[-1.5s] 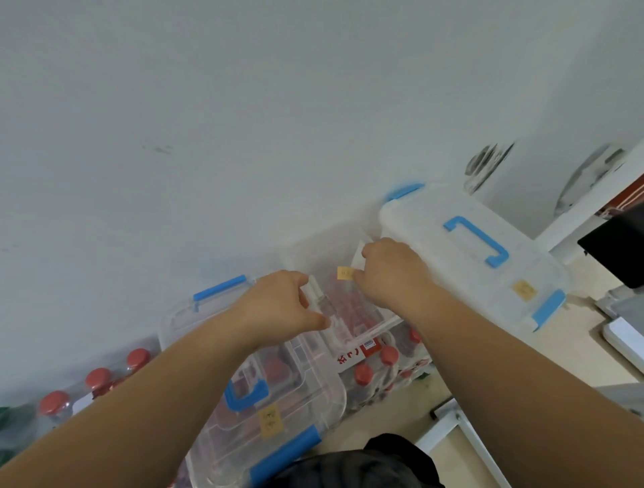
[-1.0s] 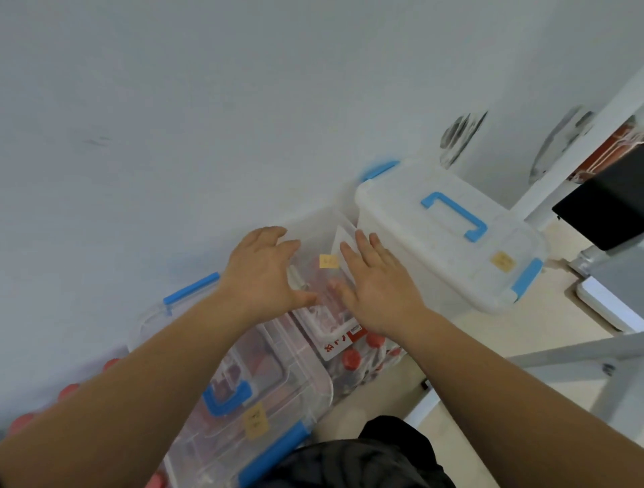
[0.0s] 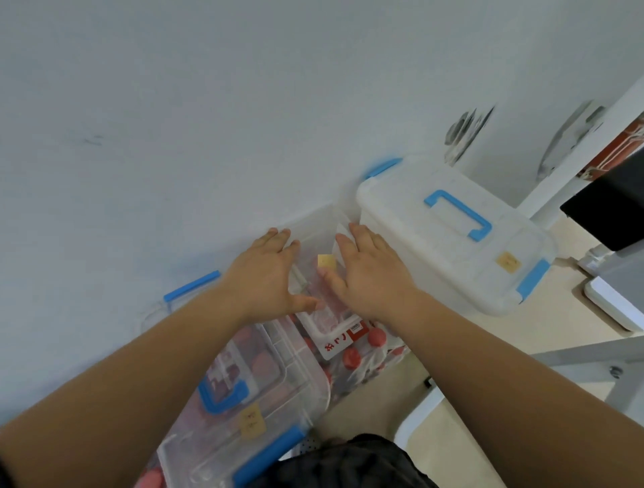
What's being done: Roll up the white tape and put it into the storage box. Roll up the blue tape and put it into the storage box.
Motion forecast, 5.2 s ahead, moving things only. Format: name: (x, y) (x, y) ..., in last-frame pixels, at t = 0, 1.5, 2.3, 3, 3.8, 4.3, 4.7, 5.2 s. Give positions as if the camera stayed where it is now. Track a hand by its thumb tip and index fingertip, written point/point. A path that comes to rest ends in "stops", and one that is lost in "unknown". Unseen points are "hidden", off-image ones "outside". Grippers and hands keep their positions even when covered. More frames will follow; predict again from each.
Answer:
left hand: (323, 300)/(298, 234) outside outside outside outside outside outside outside
right hand: (324, 264)/(341, 227) outside outside outside outside outside outside outside

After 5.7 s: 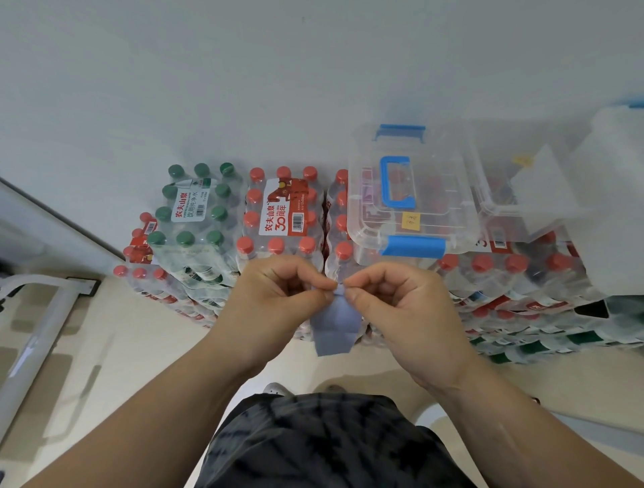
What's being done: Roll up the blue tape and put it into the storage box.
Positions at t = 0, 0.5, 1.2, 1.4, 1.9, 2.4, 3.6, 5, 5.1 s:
pale blue tape band: (337, 320) (339, 320) (333, 322) (332, 319) (328, 314) (326, 315) (337, 300) (340, 291) (347, 294)
left hand: (324, 293)/(333, 291) (326, 289)/(335, 282) (320, 290)/(332, 284) (330, 281)/(330, 275) (316, 283)/(322, 273) (313, 289)/(321, 277) (329, 276)/(335, 263) (339, 262)/(341, 245) (338, 263)/(347, 247)
right hand: (347, 289)/(343, 284) (351, 283)/(345, 274) (341, 287)/(340, 280) (338, 284)/(339, 281) (339, 281)/(337, 273) (342, 280)/(337, 272) (352, 265)/(354, 264) (358, 261)/(363, 260) (361, 261)/(366, 261)

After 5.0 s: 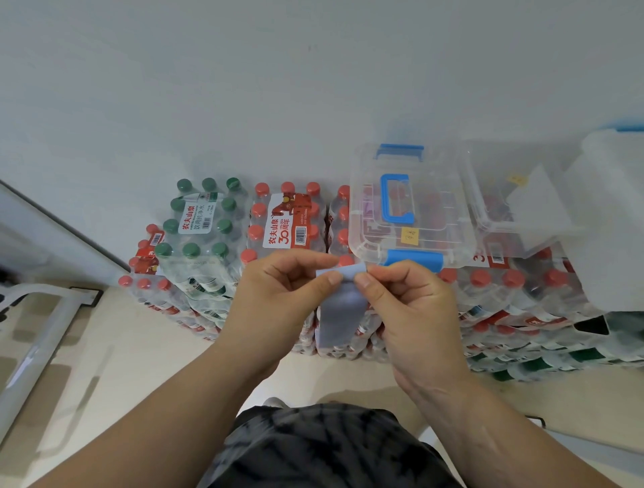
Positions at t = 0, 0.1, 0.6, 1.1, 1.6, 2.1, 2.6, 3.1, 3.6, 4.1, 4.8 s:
pale blue tape band: (341, 302) (347, 305) (347, 307) (347, 308) (359, 309) (362, 306) (357, 309) (354, 309) (352, 303) (355, 299) (359, 307)
left hand: (340, 274)/(342, 258) (339, 274)/(347, 260) (345, 286)/(346, 269) (344, 285)/(346, 270) (344, 286)/(349, 264) (346, 286)/(356, 266) (345, 290)/(355, 270) (351, 280)/(360, 265) (351, 279)/(356, 263) (352, 278)/(357, 260) (355, 285)/(359, 266)
right hand: (358, 273)/(362, 272) (361, 273)/(365, 273) (360, 277)/(366, 279) (359, 275)/(372, 272) (366, 272)/(367, 266) (374, 271)/(375, 275) (372, 272)/(375, 270) (375, 275)/(378, 272) (363, 278)/(381, 261) (370, 276)/(378, 272) (375, 276)/(375, 284)

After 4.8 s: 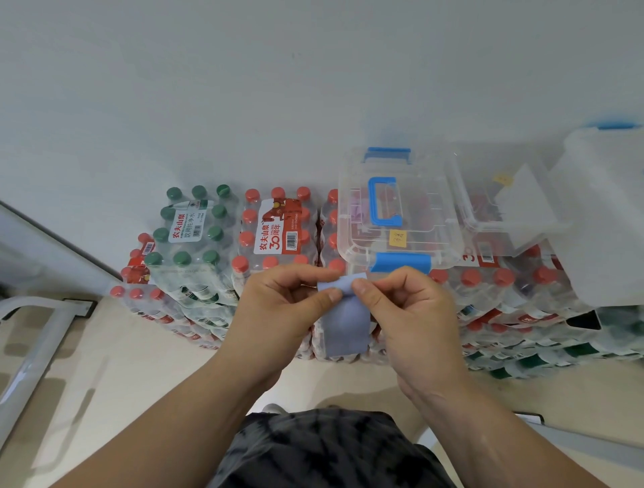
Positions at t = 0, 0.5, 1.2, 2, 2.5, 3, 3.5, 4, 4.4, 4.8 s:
pale blue tape band: (345, 312) (347, 312) (348, 310) (347, 307) (346, 306) (348, 299) (340, 280) (359, 244) (340, 198) (344, 181)
left hand: (340, 290)/(344, 271) (337, 294)/(343, 272) (337, 287)/(342, 270) (335, 285)/(339, 273) (333, 283)/(340, 273) (337, 290)/(342, 276) (331, 274)/(335, 259) (349, 261)/(359, 224) (334, 217)/(348, 179) (336, 207)/(357, 162)
right hand: (360, 280)/(362, 288) (359, 280)/(362, 289) (356, 285)/(363, 289) (361, 285)/(365, 284) (355, 286)/(358, 288) (361, 284)/(370, 271) (355, 270)/(361, 274) (374, 237)/(391, 227) (349, 195)/(357, 201) (346, 180)/(356, 181)

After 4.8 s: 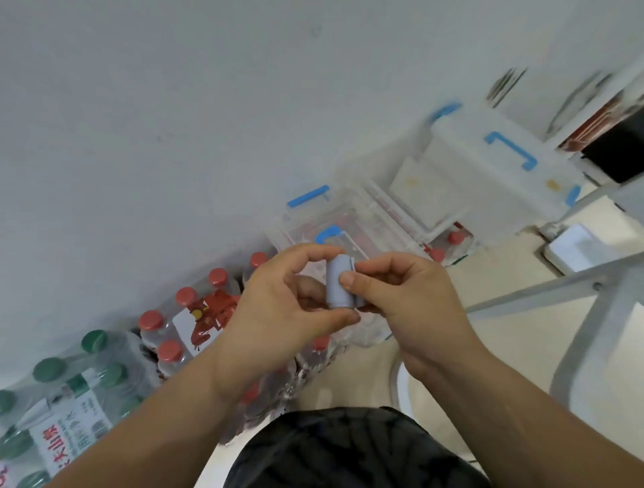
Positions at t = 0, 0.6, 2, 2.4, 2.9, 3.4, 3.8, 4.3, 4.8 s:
pale blue tape band: (341, 281) (399, 247) (580, 186) (589, 180) (587, 184) (563, 179) (564, 183) (574, 195) (502, 131)
left hand: (357, 318)/(346, 254) (417, 276)/(414, 220) (571, 184)/(591, 167) (579, 185)/(598, 160) (578, 184)/(611, 170) (562, 175)/(583, 169) (562, 179)/(582, 174) (572, 191)/(593, 186) (497, 130)/(523, 120)
right hand: (342, 277)/(353, 274) (399, 252)/(409, 242) (575, 197)/(584, 179) (586, 192)/(596, 182) (594, 195)/(593, 182) (563, 193)/(580, 178) (575, 204)/(586, 191) (585, 230)/(594, 210) (528, 160)/(523, 144)

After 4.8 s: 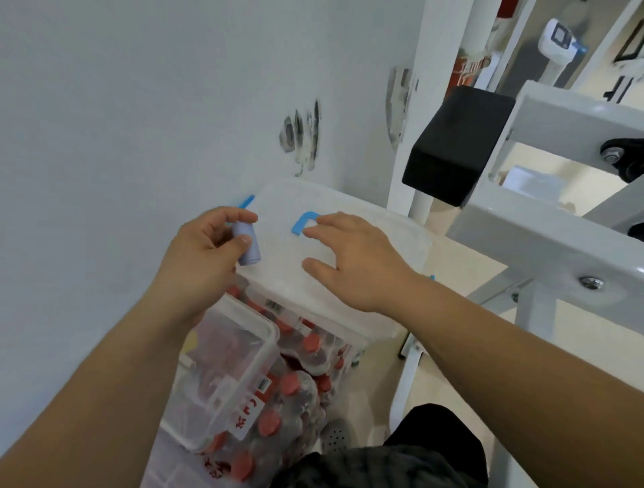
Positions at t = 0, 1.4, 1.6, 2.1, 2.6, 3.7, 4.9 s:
pale blue tape band: (247, 244) (345, 299) (349, 301) (359, 284) (357, 266) (322, 239) (223, 282)
white box lid with blue handle: (317, 252) (317, 252) (317, 252) (322, 242) (327, 233) (325, 219) (243, 339)
left hand: (246, 240)/(262, 221) (338, 290)/(365, 302) (373, 324)/(379, 303) (375, 331)/(373, 301) (363, 323)/(361, 291) (336, 294)/(330, 266) (254, 278)/(262, 269)
right hand: (305, 257)/(306, 226) (401, 294)/(407, 300) (402, 305)/(405, 305) (396, 306)/(394, 294) (391, 300)/(388, 287) (404, 278)/(420, 254) (340, 308)/(325, 260)

